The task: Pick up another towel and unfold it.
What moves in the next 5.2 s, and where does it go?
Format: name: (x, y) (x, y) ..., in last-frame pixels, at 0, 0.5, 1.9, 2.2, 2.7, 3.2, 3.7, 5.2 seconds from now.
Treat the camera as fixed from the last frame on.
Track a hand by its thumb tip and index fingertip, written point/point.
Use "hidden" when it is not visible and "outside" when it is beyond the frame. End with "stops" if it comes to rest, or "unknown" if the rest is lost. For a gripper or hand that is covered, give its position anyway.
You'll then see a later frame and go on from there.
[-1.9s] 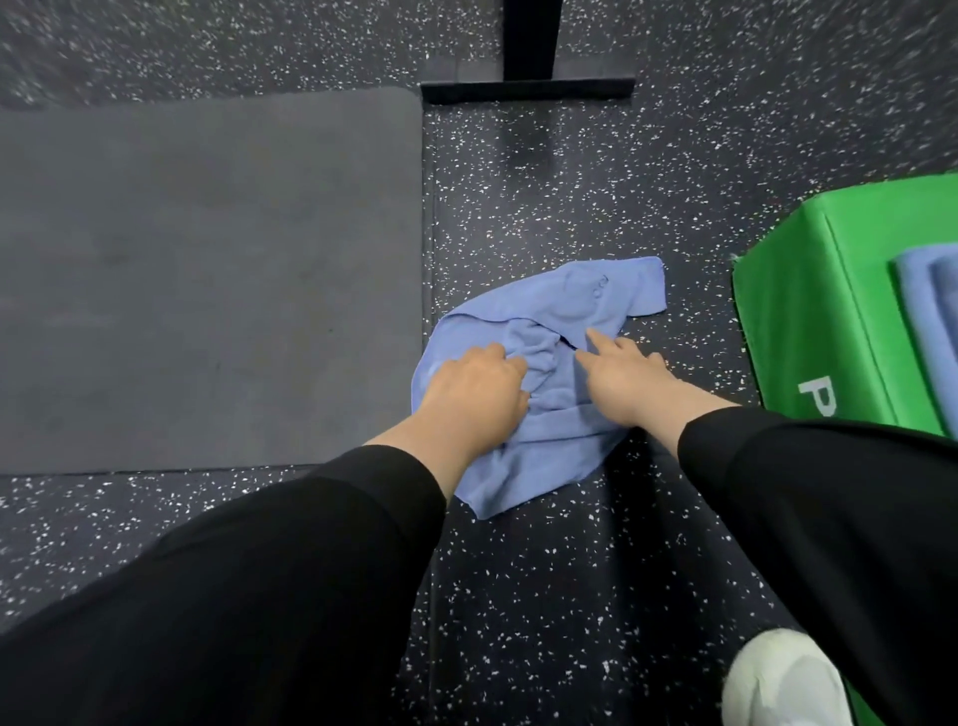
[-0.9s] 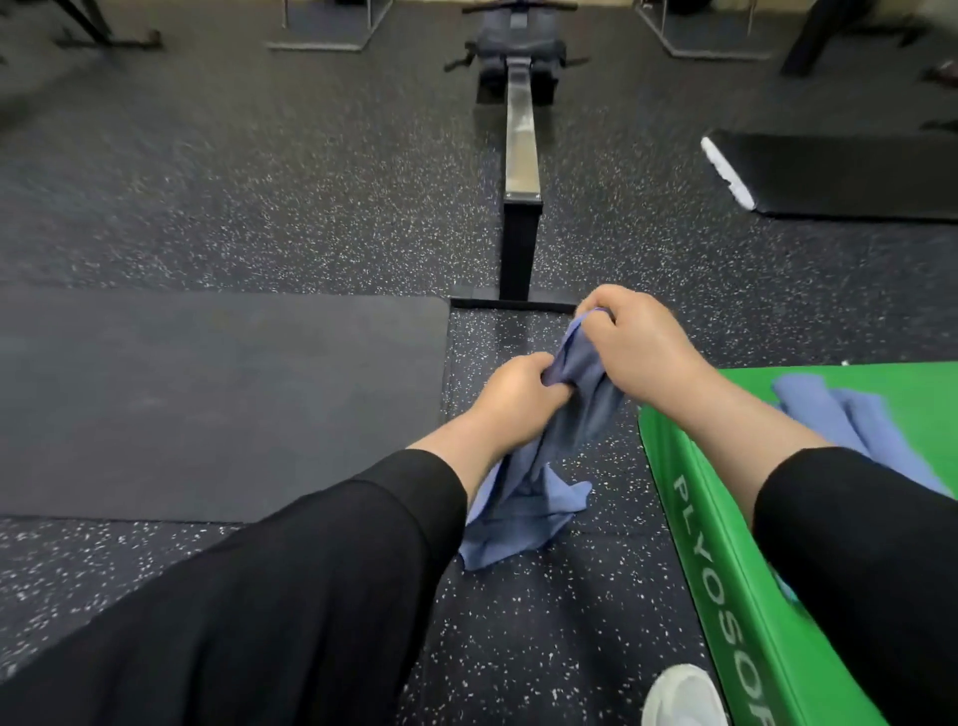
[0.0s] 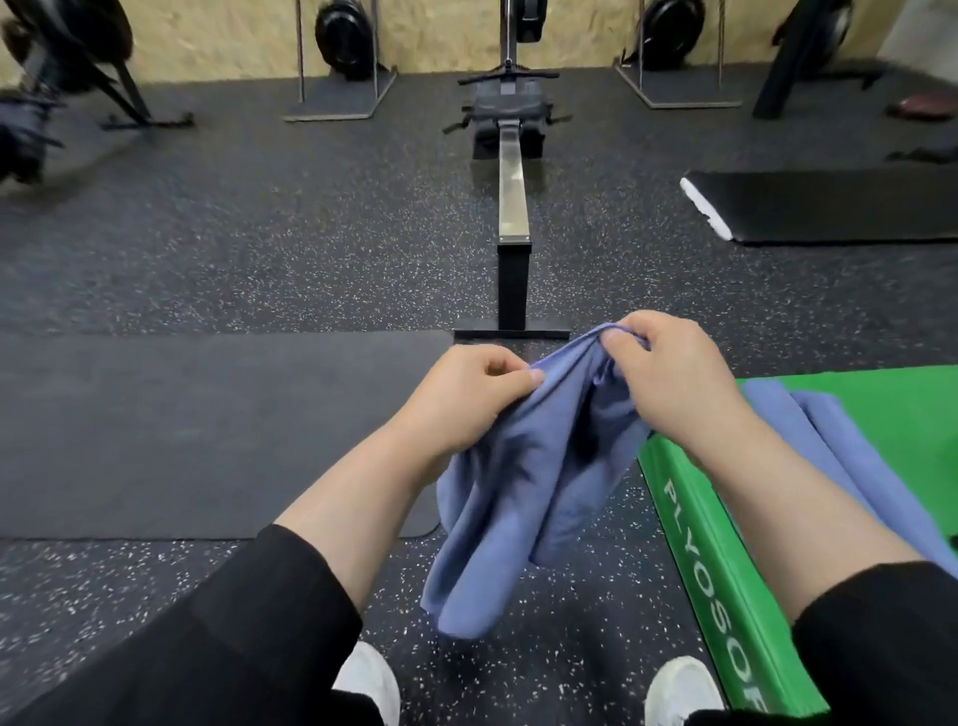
blue microfiber towel: (531, 464) (550, 432) (549, 437) (548, 443) (539, 447) (547, 450) (567, 384) (499, 457)
left hand: (539, 373)/(531, 393) (548, 357)/(551, 375) (539, 360)/(542, 373) (520, 376)/(497, 402) (542, 363)/(525, 394) (537, 379)/(511, 403) (489, 334)/(483, 370) (509, 341)/(515, 345)
right hand: (613, 331)/(627, 366) (553, 369)/(534, 343) (540, 370)/(536, 369) (592, 331)/(589, 339) (543, 373)/(524, 358) (574, 352)/(576, 361) (606, 320)/(594, 327) (518, 353)/(495, 362)

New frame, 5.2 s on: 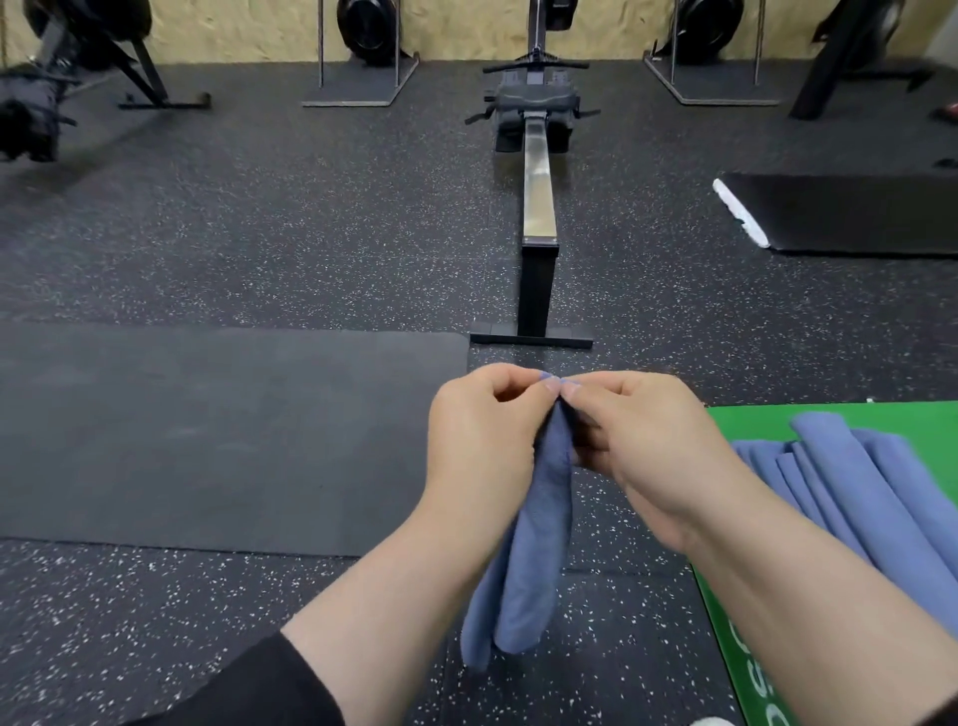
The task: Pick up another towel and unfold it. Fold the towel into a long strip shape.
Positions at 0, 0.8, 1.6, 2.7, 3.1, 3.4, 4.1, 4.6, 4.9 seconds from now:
blue microfiber towel: (534, 524) (579, 478) (623, 494) (558, 513) (550, 544) (542, 531) (494, 606) (562, 577) (530, 557)
left hand: (552, 379)/(560, 384) (526, 392)/(563, 354) (518, 517)/(503, 507) (353, 447)/(352, 418) (327, 424)/(322, 447) (314, 395)/(335, 422) (575, 439)/(570, 439) (491, 512)/(481, 531) (421, 502)/(387, 525)
right hand: (561, 392)/(532, 403) (610, 372)/(585, 383) (757, 347)/(719, 354) (814, 415)/(784, 421) (811, 424)/(782, 416) (803, 445)/(777, 441) (533, 506)/(540, 499) (615, 433)/(610, 448) (687, 420)/(688, 427)

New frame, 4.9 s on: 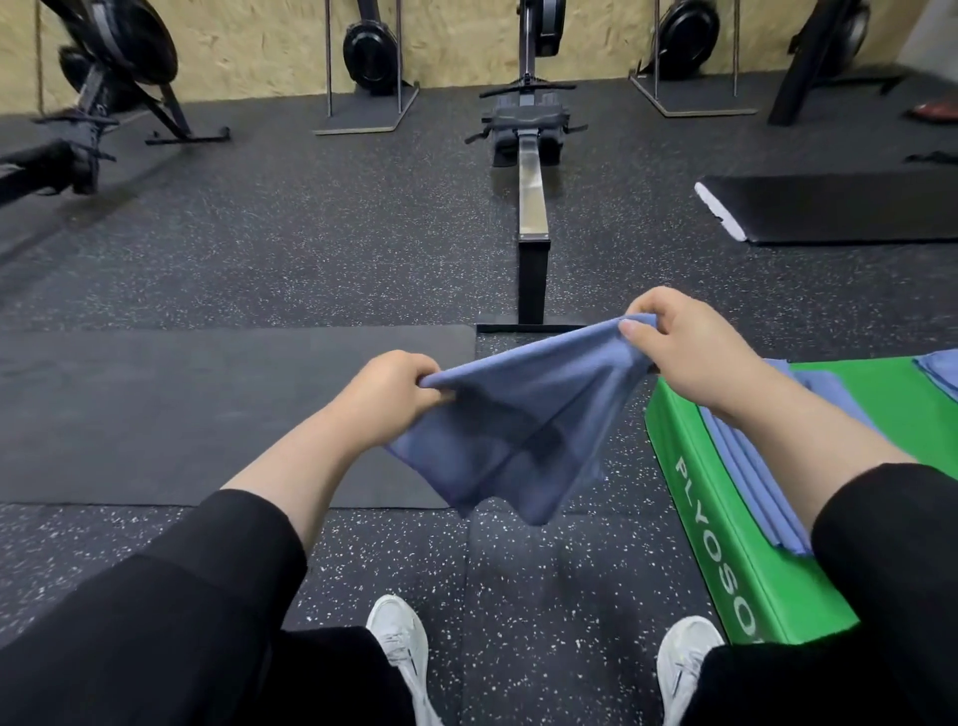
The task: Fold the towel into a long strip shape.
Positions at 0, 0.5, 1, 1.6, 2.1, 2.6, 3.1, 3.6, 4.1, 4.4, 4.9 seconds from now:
blue microfiber towel: (524, 419) (517, 403) (526, 421) (539, 457) (536, 353) (562, 411) (556, 415) (542, 396) (544, 381) (535, 380) (559, 387)
left hand: (449, 391)/(427, 402) (375, 335)/(379, 348) (400, 336)/(396, 363) (538, 351)/(531, 371) (553, 357)/(569, 351) (535, 384)/(537, 369) (511, 374)/(496, 381) (489, 352)/(486, 350) (496, 317)/(510, 322) (535, 335)/(530, 317) (536, 348)/(526, 363)
right hand: (623, 321)/(625, 326) (648, 334)/(658, 339) (668, 345)/(671, 365) (568, 361)/(577, 391) (555, 340)/(536, 353) (569, 355)/(555, 361) (609, 371)/(608, 382) (609, 347)/(607, 359) (587, 310)/(583, 304) (571, 324)/(570, 330) (555, 329)/(557, 333)

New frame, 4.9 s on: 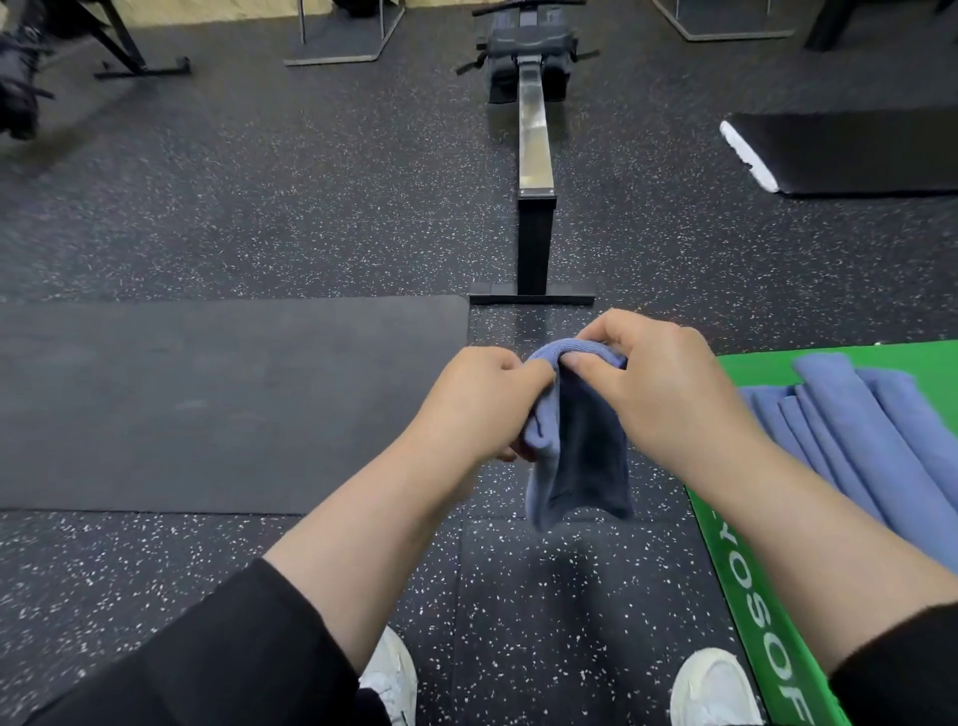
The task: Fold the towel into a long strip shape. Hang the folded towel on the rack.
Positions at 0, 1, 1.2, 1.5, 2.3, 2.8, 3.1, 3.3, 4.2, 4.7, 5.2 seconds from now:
blue microfiber towel: (576, 434) (560, 430) (545, 424) (531, 372) (528, 334) (468, 370) (521, 411) (536, 382) outside outside outside
left hand: (544, 377)/(529, 399) (556, 346)/(542, 352) (533, 301)/(540, 307) (526, 284)/(529, 287) (505, 275)/(537, 229) (379, 211)/(392, 194) (482, 334)/(491, 342) (492, 334)/(505, 330) outside unknown
right hand: (571, 350)/(574, 353) (571, 332)/(564, 308) (541, 387)/(537, 365) (520, 385)/(520, 374) (510, 412)/(531, 330) (500, 422)/(506, 419) (519, 418)/(539, 423) (552, 411)/(582, 354) outside unknown

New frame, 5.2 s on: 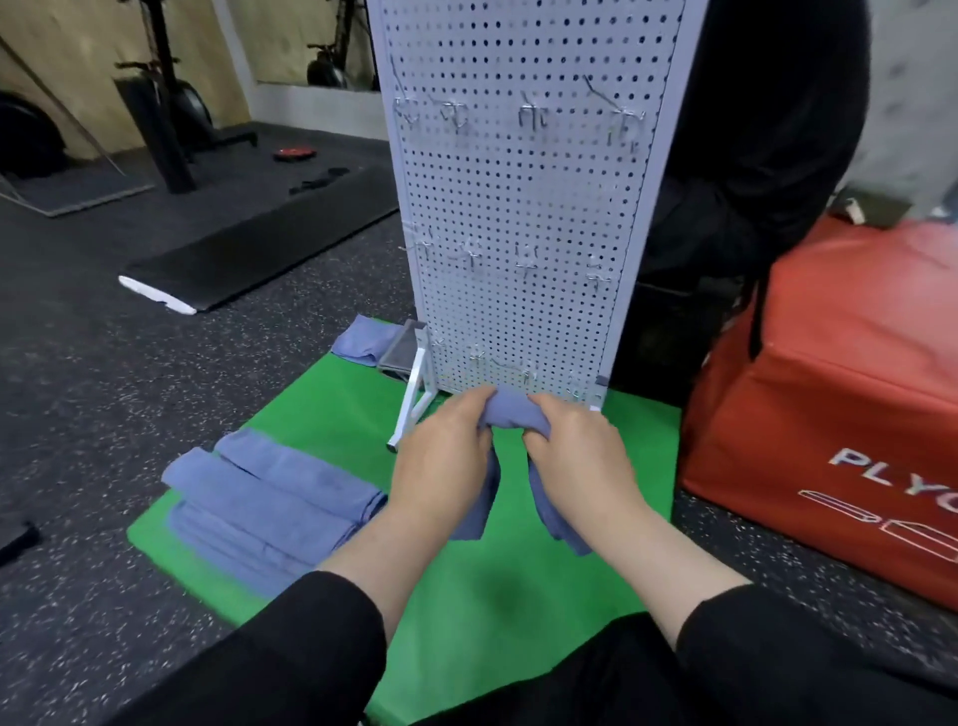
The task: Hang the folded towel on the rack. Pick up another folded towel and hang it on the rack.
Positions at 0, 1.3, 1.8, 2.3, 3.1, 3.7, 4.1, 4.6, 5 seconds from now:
blue microfiber towel: (512, 410) (561, 412) (557, 432) (571, 429) stops
blue microfiber towel: (304, 472) (304, 472) (304, 472) (304, 472) (293, 472) (306, 456) (325, 432) (429, 384) (476, 387)
left hand: (478, 424)/(494, 388) (522, 405)/(543, 391) (513, 447)/(528, 421) (333, 452)/(346, 442) (266, 481)/(275, 481) (287, 460)/(291, 455) (303, 450)/(300, 437) (410, 391)/(419, 372) (454, 398)/(463, 376)
right hand: (534, 426)/(526, 399) (562, 416)/(572, 410) (539, 432)/(549, 422) (391, 479)/(394, 474) (308, 505)/(324, 476) (327, 467)/(328, 459) (333, 452)/(339, 423) (432, 399)/(439, 371) (488, 395)/(492, 377)

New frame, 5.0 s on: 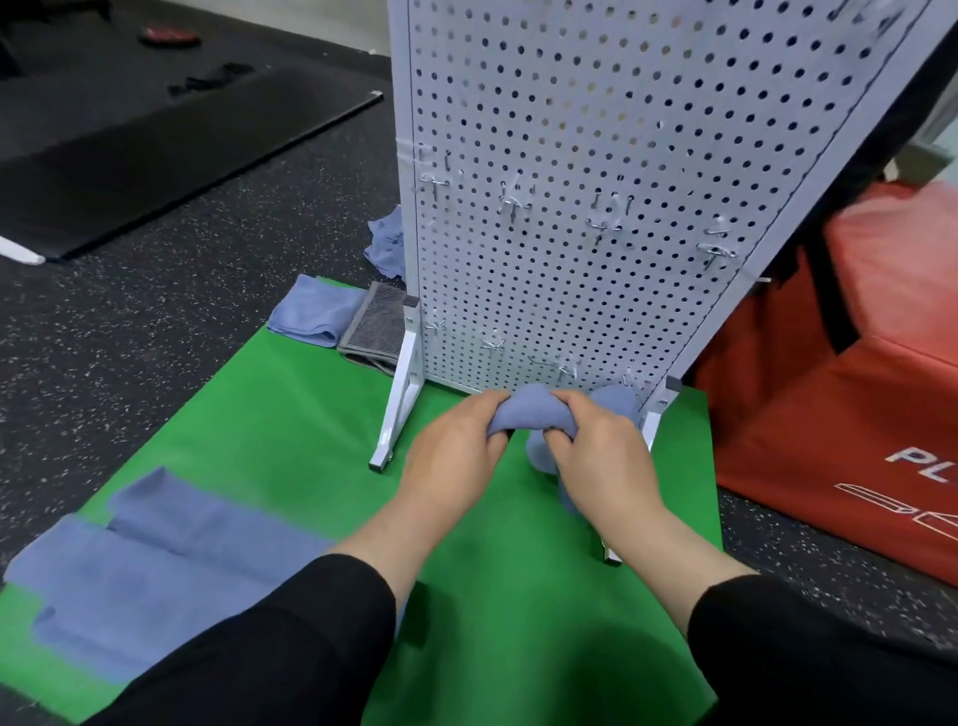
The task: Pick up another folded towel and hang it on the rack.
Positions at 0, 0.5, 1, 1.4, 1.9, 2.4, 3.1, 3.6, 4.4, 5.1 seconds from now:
blue microfiber towel: (531, 409) (503, 374) (492, 365) (494, 365) (491, 381) (490, 370) stops
blue microfiber towel: (157, 599) (157, 599) (157, 599) (157, 599) (157, 599) (157, 599) (157, 599) (187, 611) (370, 435) (401, 331)
left hand: (500, 426)/(510, 391) (463, 381)/(470, 354) (454, 370)/(466, 344) (460, 371)/(475, 345) (467, 422)/(481, 386) (326, 411)/(340, 396) (158, 594)/(187, 559) (167, 635)/(195, 571) (348, 445)/(338, 431) (369, 341)/(375, 320)
right hand: (554, 423)/(551, 392) (530, 391)/(528, 365) (522, 389)/(517, 372) (515, 387)/(509, 374) (494, 414)/(501, 381) (408, 463)/(413, 431) (215, 717)/(239, 613) (232, 611)/(242, 606) (403, 452)/(405, 438) (433, 349)/(435, 342)

